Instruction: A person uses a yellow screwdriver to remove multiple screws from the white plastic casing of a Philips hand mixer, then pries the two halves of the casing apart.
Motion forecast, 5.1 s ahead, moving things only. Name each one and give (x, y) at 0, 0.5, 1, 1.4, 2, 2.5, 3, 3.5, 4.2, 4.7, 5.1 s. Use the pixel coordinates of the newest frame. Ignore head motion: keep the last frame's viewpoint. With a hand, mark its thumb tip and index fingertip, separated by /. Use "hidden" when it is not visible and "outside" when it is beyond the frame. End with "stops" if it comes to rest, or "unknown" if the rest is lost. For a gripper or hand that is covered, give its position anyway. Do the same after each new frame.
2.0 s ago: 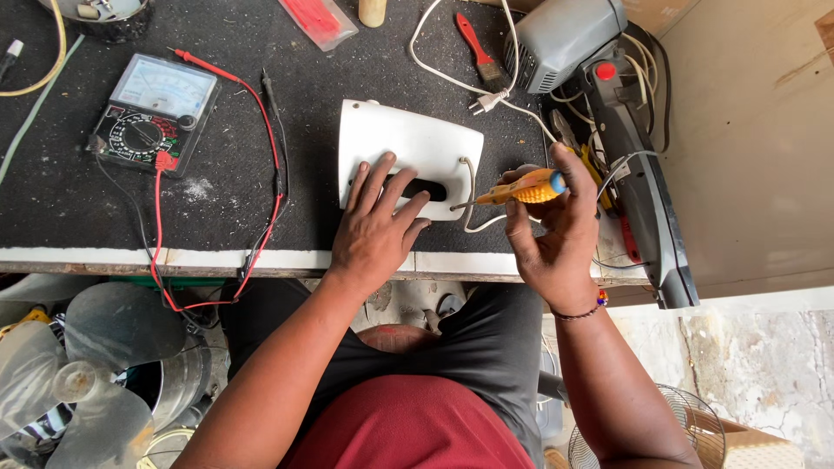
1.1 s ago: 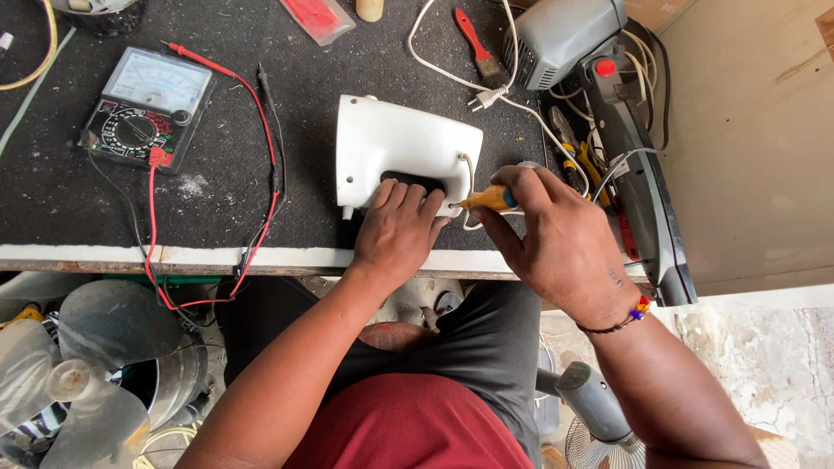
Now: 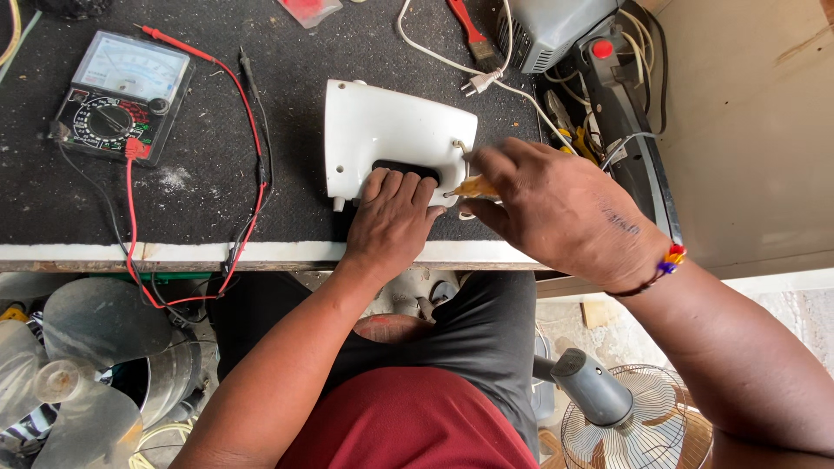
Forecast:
right hand: (464, 203)/(483, 172) (466, 192)/(490, 182) (472, 194)/(476, 196) (471, 199)/(499, 153) (470, 205)/(478, 156) (497, 193)/(471, 195) (466, 185)/(500, 185) (469, 205)/(450, 171) (475, 190)/(482, 188) (479, 186)/(485, 196) (483, 187)/(501, 202)

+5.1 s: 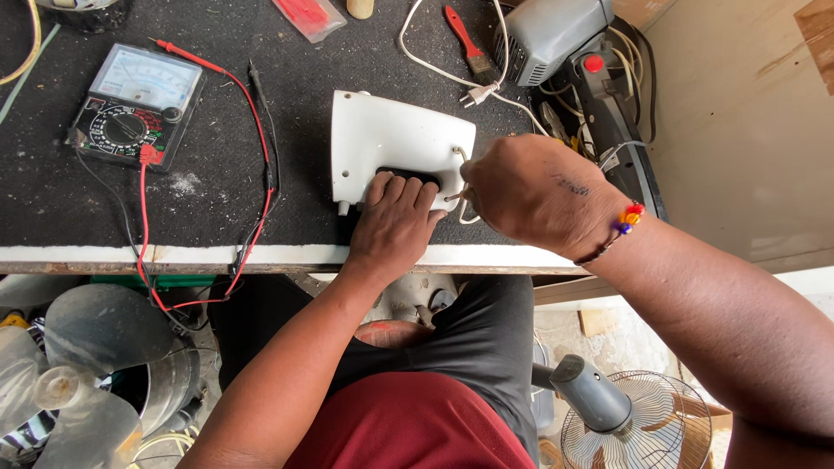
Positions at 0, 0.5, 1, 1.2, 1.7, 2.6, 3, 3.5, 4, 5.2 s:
yellow screwdriver: (468, 191) (469, 190) (469, 191) (468, 190) (469, 191) (496, 125) (430, 122) (356, 146) (346, 154) (350, 145)
left hand: (443, 213)/(431, 191) (443, 213)/(431, 190) (443, 212)/(431, 191) (444, 213)/(430, 191) (444, 213)/(431, 191) (422, 192)/(424, 189) (383, 179)/(314, 133) (379, 189)/(323, 143) stops
right hand: (482, 191)/(499, 205) (484, 187)/(496, 192) (483, 194)/(487, 189) (496, 195)/(504, 197) (482, 182)/(495, 194) (492, 138)/(507, 65) (426, 115)/(449, 61) (343, 163)/(333, 109) (328, 174)/(328, 140) (331, 155)/(383, 142)

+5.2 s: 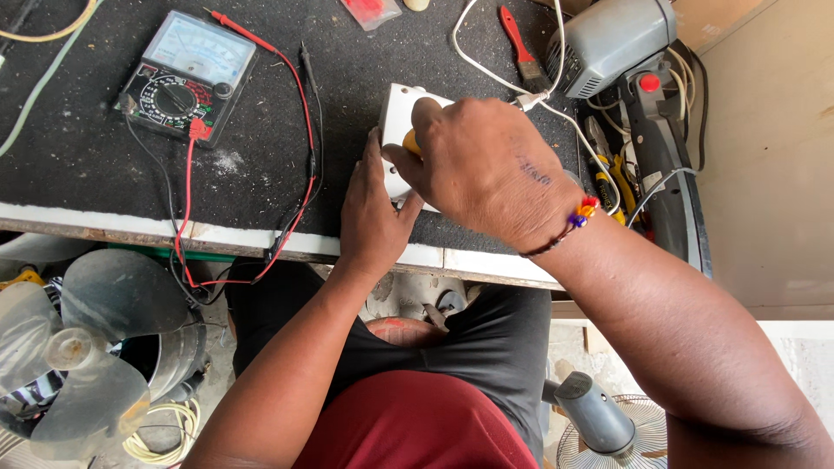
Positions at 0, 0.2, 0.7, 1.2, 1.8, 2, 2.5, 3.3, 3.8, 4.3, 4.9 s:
yellow screwdriver: (412, 143) (409, 141) (407, 152) (404, 154) (408, 147) (408, 154) (403, 160) hidden hidden hidden hidden
right hand: (391, 151)/(445, 144) (380, 148)/(445, 148) (384, 176)/(402, 119) (415, 147)/(428, 163) (375, 153)/(425, 115) (425, 155)/(391, 157) (416, 151)/(420, 150) (439, 146)/(443, 163) (423, 143)/(425, 144) (416, 135)/(409, 150) (446, 133)/(453, 159)

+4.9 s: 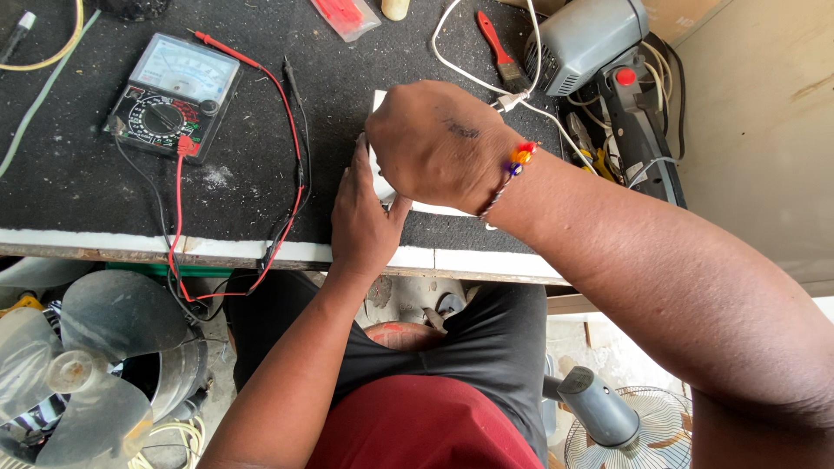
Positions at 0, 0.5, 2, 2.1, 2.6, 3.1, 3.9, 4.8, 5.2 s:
yellow screwdriver: hidden hidden (389, 164) (387, 165) (465, 115) (454, 75) (400, 61) (394, 83) (394, 80)
right hand: (427, 136)/(435, 160) (407, 148)/(418, 160) (397, 148)/(379, 145) (423, 129)/(433, 157) (463, 127)/(423, 129) (463, 86)/(438, 68) (378, 83)/(400, 50) (383, 56)/(415, 49) (391, 69)/(402, 62)

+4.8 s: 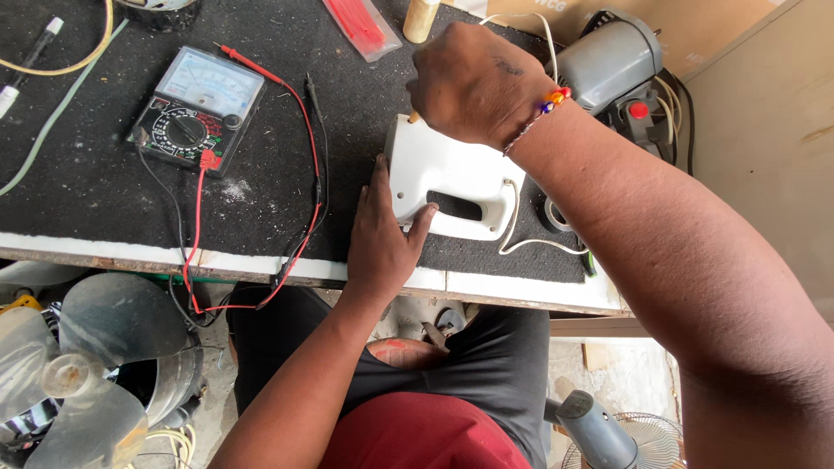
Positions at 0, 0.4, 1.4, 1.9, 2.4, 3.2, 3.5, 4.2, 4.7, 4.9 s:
right hand: (410, 83)/(441, 78) (417, 97)/(427, 90) (444, 93)/(442, 101) (439, 89)/(413, 100) (394, 97)/(458, 123) (409, 108)/(438, 96) (446, 96)/(422, 112) (450, 97)/(448, 103) (429, 106)/(416, 90) (434, 102)/(445, 103)

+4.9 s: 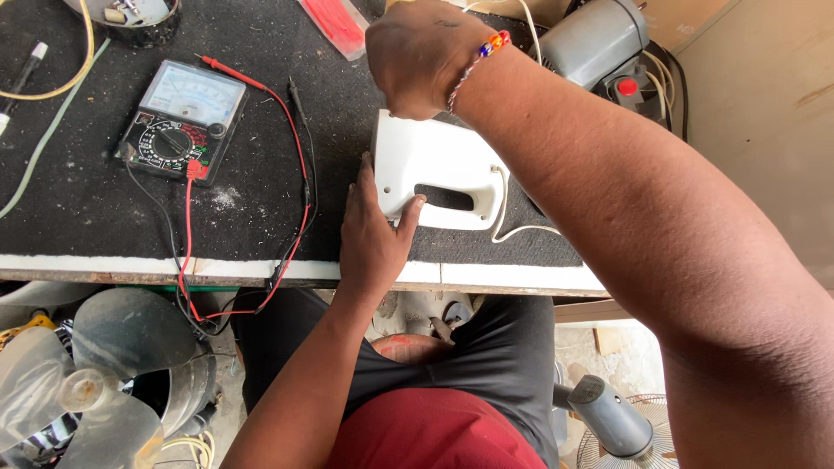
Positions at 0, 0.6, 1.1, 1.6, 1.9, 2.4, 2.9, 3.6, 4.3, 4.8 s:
yellow screwdriver: hidden hidden hidden hidden hidden hidden (408, 102) (535, 149) (514, 197) (514, 197)
left hand: (420, 199)/(365, 159) (421, 199)/(367, 159) (420, 200)/(365, 158) (419, 199)/(365, 158) (420, 200)/(365, 157) (420, 199)/(365, 158) (419, 200)/(364, 159) (422, 197)/(365, 155) (412, 191)/(366, 152) (375, 139)/(389, 137)
right hand: (412, 94)/(424, 94) (414, 90)/(410, 86) (411, 83)/(433, 88) (424, 87)/(410, 89) (400, 115)/(406, 74) (392, 105)/(421, 77) (436, 80)/(390, 90) (529, 160)/(533, 143) (444, 193)/(435, 112) (431, 187)/(432, 100)

